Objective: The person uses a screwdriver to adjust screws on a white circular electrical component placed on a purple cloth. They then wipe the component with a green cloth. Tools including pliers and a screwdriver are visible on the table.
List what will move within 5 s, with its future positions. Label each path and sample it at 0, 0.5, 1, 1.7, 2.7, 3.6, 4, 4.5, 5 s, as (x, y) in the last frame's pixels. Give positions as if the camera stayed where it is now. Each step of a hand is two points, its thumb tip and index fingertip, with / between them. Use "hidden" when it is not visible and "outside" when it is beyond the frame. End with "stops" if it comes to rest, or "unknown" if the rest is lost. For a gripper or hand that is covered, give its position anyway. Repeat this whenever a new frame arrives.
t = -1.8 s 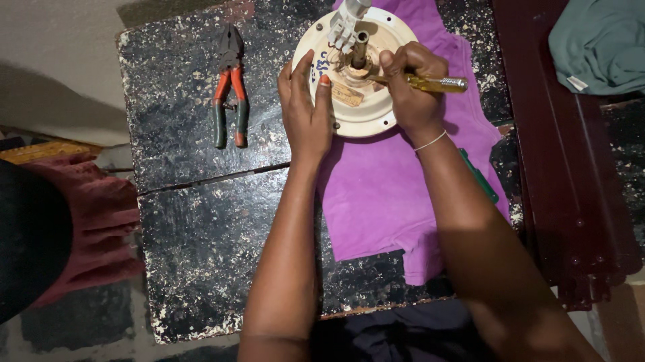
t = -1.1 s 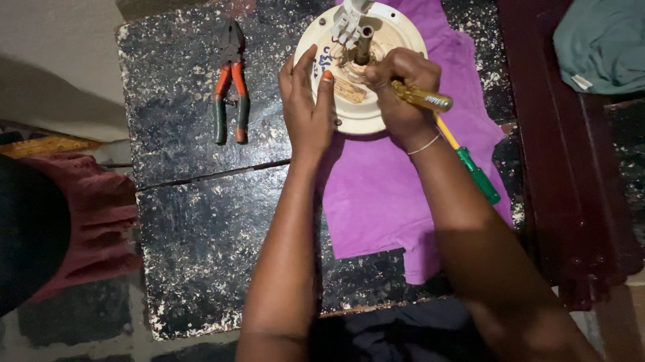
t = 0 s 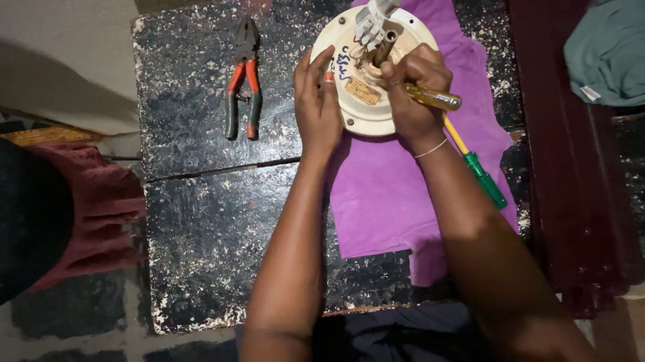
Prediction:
yellow-handled screwdriver: (418, 94) (450, 81) (447, 74) (437, 74) (428, 96) (421, 104) (405, 108) (386, 98) (414, 99)
left hand: (327, 76)/(329, 50) (353, 80)/(327, 49) (316, 78)/(302, 72) (321, 70)/(304, 64) (378, 85)/(371, 59) (375, 91)/(369, 65) (372, 88)/(345, 41) (352, 76)/(313, 45) (333, 81)/(313, 54)
right hand: (381, 61)/(397, 83) (418, 41)/(427, 57) (444, 39)/(419, 58) (429, 39)/(411, 66) (416, 83)/(420, 85) (408, 87)/(411, 86) (390, 97)/(397, 88) (364, 89)/(379, 84) (404, 108)/(400, 85)

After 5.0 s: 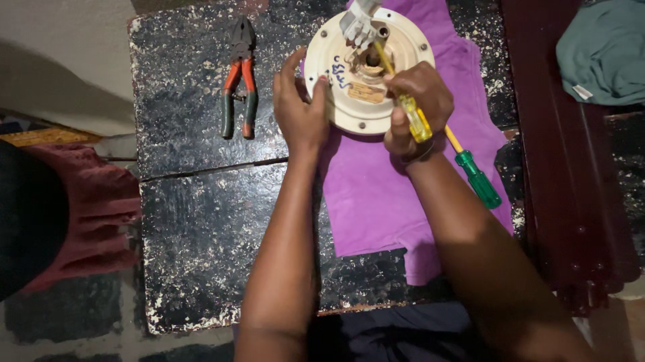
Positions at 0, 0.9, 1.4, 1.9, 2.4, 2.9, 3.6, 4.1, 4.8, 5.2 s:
yellow-handled screwdriver: (403, 97) (428, 73) (426, 72) (411, 88) (389, 82) (412, 73) stops
left hand: (323, 79)/(303, 51) (354, 78)/(346, 57) (348, 74)/(343, 64) (344, 73)/(345, 66) (336, 70)/(338, 59) (338, 67)/(339, 53) (352, 72)/(350, 67) (300, 62)/(311, 57) (340, 64)/(325, 32) (341, 59)/(327, 37)
right hand: (393, 105)/(390, 82) (480, 54)/(441, 59) (452, 51)/(436, 64) (423, 75)/(429, 74) (368, 95)/(432, 78) (412, 78)/(478, 72) (410, 71)/(481, 71) (417, 70)/(481, 71) (411, 75)/(472, 78) (417, 74)/(480, 77)

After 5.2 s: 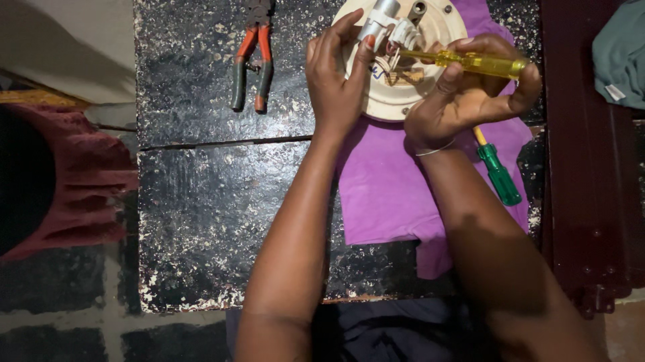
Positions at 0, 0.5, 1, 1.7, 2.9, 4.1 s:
white circular fan motor: (400, 55) (399, 57) (398, 57) (397, 57) (385, 51) (389, 50)
yellow-handled screwdriver: (461, 61) (456, 77) (455, 73) (451, 70) (432, 69) (440, 71)
right hand: (459, 63)/(533, 70) (451, 84)/(509, 96) (455, 78)/(513, 92) (444, 75)/(502, 85) (428, 78)/(473, 89) (434, 74)/(480, 86)

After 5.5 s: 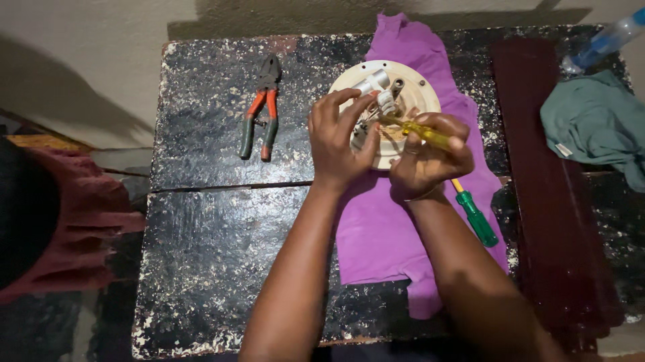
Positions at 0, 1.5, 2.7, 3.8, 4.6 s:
white circular fan motor: (384, 114) (390, 123) (393, 123) (393, 124) (398, 124)
yellow-handled screwdriver: (418, 130) (461, 112) (474, 110) (474, 115) (486, 131)
left hand: (375, 125)/(370, 97) (371, 126)/(351, 88) (354, 113)/(338, 91) (379, 130)/(369, 113) (382, 126)/(373, 111)
right hand: (413, 133)/(451, 136) (470, 107)/(514, 104) (489, 106)/(531, 105) (476, 119)/(499, 106) (549, 109)/(556, 100)

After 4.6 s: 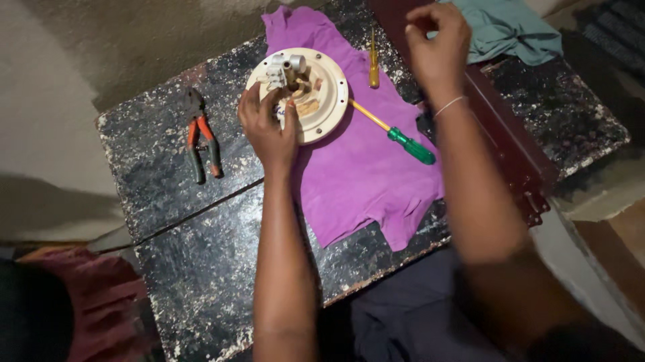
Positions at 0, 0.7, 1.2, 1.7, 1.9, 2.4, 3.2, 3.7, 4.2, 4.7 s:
white circular fan motor: (297, 96) (287, 104) (287, 104) (293, 103) (289, 104) (288, 102) (293, 100) stops
green-handled screwdriver with yellow shaft: (391, 132) (384, 137) (395, 146) stops
green cloth: (501, 30) (493, 32) (430, 96) (358, 168) (333, 170) (340, 170) (344, 196) (346, 196) (344, 201) (341, 199)
left hand: (291, 104)/(279, 95) (397, 173)/(400, 147) (332, 139)/(334, 132) (284, 112)/(277, 103) (285, 110)/(274, 97) (286, 110)/(275, 97) (284, 108)/(250, 91) (283, 108)/(260, 96) (284, 108)/(264, 97) (267, 107)/(265, 97)
right hand: (411, 31)/(413, 21) (446, 55)/(458, 52) unknown

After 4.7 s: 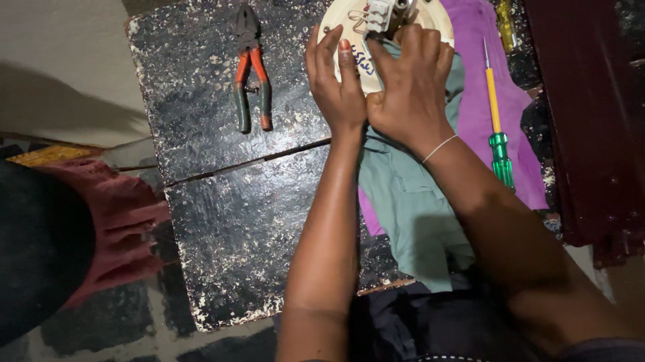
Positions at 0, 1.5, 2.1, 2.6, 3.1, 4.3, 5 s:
white circular fan motor: (386, 42) (386, 47) (383, 47) (382, 46) (379, 41) (371, 31) (370, 30)
green cloth: (413, 183) (414, 177) (409, 173) (410, 173) (411, 163) (403, 174) (410, 154)
left hand: (342, 45)/(339, 28) (323, 46)/(337, 35) (322, 46)/(330, 32) (333, 42)/(325, 24) (337, 40)/(310, 36) (350, 48)/(310, 30) (354, 46)/(305, 22)
right hand: (380, 95)/(373, 44) (388, 80)/(382, 58) (402, 62)/(408, 26) (400, 56)/(411, 30) (429, 26)/outside (388, 53)/(396, 22) (389, 43)/outside

